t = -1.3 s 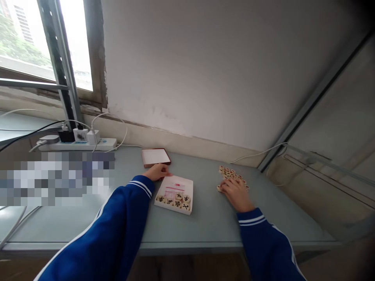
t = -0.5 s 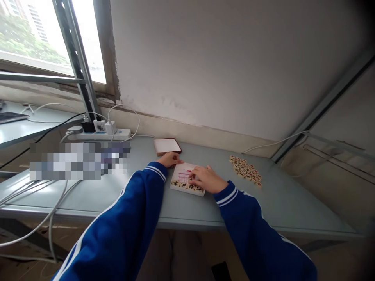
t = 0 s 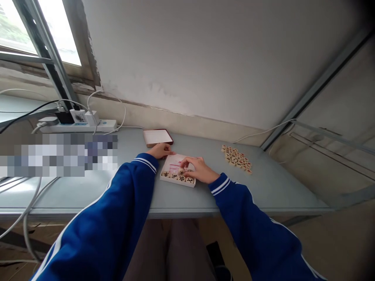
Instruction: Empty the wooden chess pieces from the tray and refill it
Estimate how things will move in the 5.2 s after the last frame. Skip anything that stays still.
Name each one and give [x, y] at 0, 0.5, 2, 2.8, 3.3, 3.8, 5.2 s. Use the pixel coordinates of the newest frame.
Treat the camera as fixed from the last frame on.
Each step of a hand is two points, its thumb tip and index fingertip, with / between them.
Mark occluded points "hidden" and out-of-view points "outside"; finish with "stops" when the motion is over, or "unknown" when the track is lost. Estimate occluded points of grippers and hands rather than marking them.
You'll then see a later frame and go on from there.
round wooden chess piece: [182, 171] [224, 169] hidden hidden hidden hidden hidden
right hand: [182, 174]/[181, 167] [226, 168]/[227, 163] [228, 163]/[229, 160] [233, 170]/[233, 170] [236, 174]/[232, 169] [231, 169]/[229, 163] [239, 166]/[234, 164]

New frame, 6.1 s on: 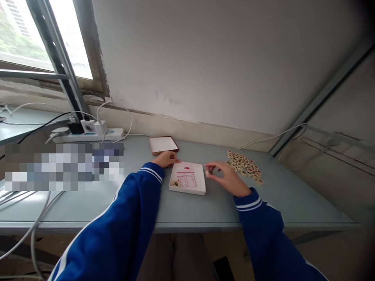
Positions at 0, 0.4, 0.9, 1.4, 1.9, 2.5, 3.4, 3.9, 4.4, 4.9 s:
folded sheet with red grid: [187, 178] [187, 178] [187, 178] [187, 178] [187, 178] [195, 178] [224, 175] [209, 164] [193, 175] [202, 178]
round wooden chess piece: [208, 173] [244, 172] hidden hidden hidden hidden hidden hidden hidden hidden
round wooden chess piece: [175, 183] [175, 183] [175, 182] [214, 173] hidden hidden hidden hidden hidden hidden
left hand: [184, 161]/[174, 162] [184, 161]/[174, 162] [183, 161]/[173, 162] [183, 161]/[173, 162] [183, 162]/[173, 162] [183, 160]/[176, 162] [176, 147]/[173, 146] [184, 155]/[182, 153] [190, 166]/[186, 163] [187, 164]/[190, 155]
right hand: [209, 177]/[205, 169] [245, 175]/[244, 177] [183, 186]/[177, 181] [216, 175]/[214, 170] [222, 171]/[218, 170] [187, 169]/[189, 169] [217, 170]/[223, 170] [203, 157]/[201, 155] [194, 168]/[187, 160] [217, 160]/[216, 156]

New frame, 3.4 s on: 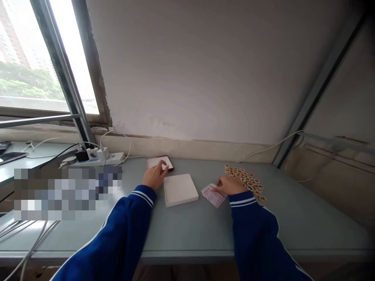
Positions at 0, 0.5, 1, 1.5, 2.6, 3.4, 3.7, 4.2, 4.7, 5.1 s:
white square tray: [180, 190] [180, 190] [180, 190] [180, 190] [192, 196] [189, 200] stops
folded sheet with red grid: [214, 194] [191, 184] [179, 196] [187, 201] stops
round wooden chess piece: hidden hidden hidden hidden [187, 185] [182, 182] [181, 184] [180, 186] stops
round wooden chess piece: hidden hidden hidden hidden hidden hidden hidden hidden [231, 186] [186, 193]
left hand: [168, 167]/[166, 166] [176, 175]/[176, 173] [183, 186]/[180, 183] [180, 184]/[183, 174] [183, 185]/[186, 178] [187, 186]/[186, 182] [187, 188]/[187, 183] [186, 190]/[188, 184] stops
right hand: [211, 189]/[219, 188] [192, 176]/[192, 174] [186, 188]/[178, 181] [212, 178]/[211, 173] [186, 190]/[181, 186] [226, 186]/[226, 181] [234, 190]/[230, 185] [230, 188]/[230, 185] [233, 186]/[234, 186] [191, 192]/[188, 187]

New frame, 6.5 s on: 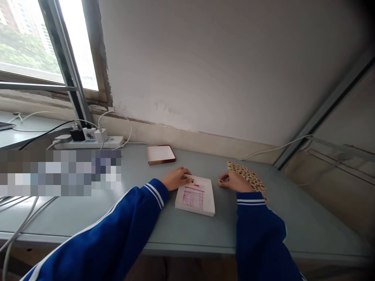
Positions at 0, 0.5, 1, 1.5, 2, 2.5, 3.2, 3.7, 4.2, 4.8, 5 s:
round wooden chess piece: [220, 181] [200, 179] [198, 181] [198, 181] [198, 181] [198, 181] hidden hidden hidden hidden hidden
round wooden chess piece: hidden hidden [233, 173] [224, 180] [207, 178] [201, 178] [201, 178] hidden hidden hidden hidden
round wooden chess piece: hidden hidden hidden hidden hidden [239, 178] [210, 182] [198, 175] stops
round wooden chess piece: hidden hidden hidden hidden hidden hidden hidden hidden hidden [226, 171] [203, 173]
left hand: [192, 179]/[191, 176] [191, 179]/[192, 176] [189, 174]/[188, 175] [187, 176]/[186, 177] [186, 175]/[186, 175] [186, 174]/[185, 175] [180, 168]/[179, 170] [181, 172]/[181, 168] [182, 177]/[181, 169] [184, 174]/[181, 169] [183, 173]/[182, 170]
right hand: [220, 182]/[222, 180] [201, 185]/[200, 180] [231, 174]/[233, 171] [224, 178]/[225, 177] [205, 181]/[205, 178] [234, 179]/[234, 177] [211, 186]/[209, 181] [199, 168]/[199, 166] [230, 170]/[229, 165] [225, 173]/[223, 169] [203, 175]/[200, 170]

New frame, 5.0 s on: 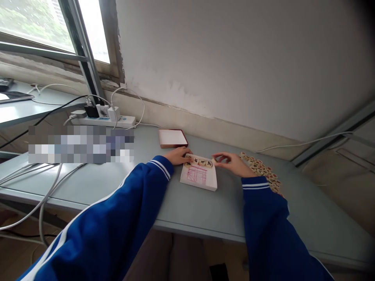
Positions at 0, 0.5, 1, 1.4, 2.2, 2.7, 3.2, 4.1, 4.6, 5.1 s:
round wooden chess piece: [215, 161] [194, 164] hidden hidden hidden hidden hidden hidden hidden hidden
round wooden chess piece: hidden hidden [221, 159] [202, 166] hidden hidden hidden hidden hidden hidden
round wooden chess piece: hidden hidden hidden hidden [244, 163] [210, 166] [211, 167] [210, 167] [210, 167] hidden
round wooden chess piece: hidden hidden hidden hidden hidden hidden hidden [246, 170] [237, 168] [189, 169]
right hand: [215, 163]/[213, 157] [215, 159]/[213, 156] [221, 161]/[219, 156] [204, 170]/[201, 166] [244, 164]/[245, 159] [212, 168]/[209, 164] [211, 165]/[211, 166] [245, 171]/[244, 171] [238, 171]/[237, 168] [196, 174]/[194, 171]

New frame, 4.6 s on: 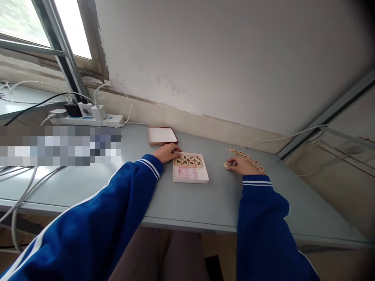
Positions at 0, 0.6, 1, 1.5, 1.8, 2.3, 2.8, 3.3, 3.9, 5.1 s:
folded sheet with red grid: [188, 173] [188, 173] [188, 173] [188, 173] [188, 173] [188, 173] [196, 174] stops
round wooden chess piece: [226, 165] [178, 167] [178, 167] [178, 167] [178, 167] [178, 167] hidden hidden hidden hidden
round wooden chess piece: hidden hidden hidden [230, 164] [213, 161] [186, 172] hidden hidden hidden hidden
round wooden chess piece: hidden hidden hidden hidden hidden hidden hidden [244, 168] [233, 170] [197, 170]
left hand: [183, 155]/[182, 155] [182, 154]/[180, 154] [182, 154]/[180, 154] [182, 154]/[180, 155] [181, 154]/[179, 155] [181, 155]/[181, 156] [183, 155]/[181, 157] [186, 155]/[183, 154] [190, 169]/[188, 153] [193, 168]/[190, 155]
right hand: [227, 167]/[227, 165] [186, 172]/[184, 170] [207, 157]/[206, 159] [229, 165]/[231, 164] [214, 163]/[215, 160] [189, 176]/[188, 168] [224, 154]/[221, 151] [245, 168]/[245, 165] [231, 172]/[230, 168] [215, 161]/[213, 159]

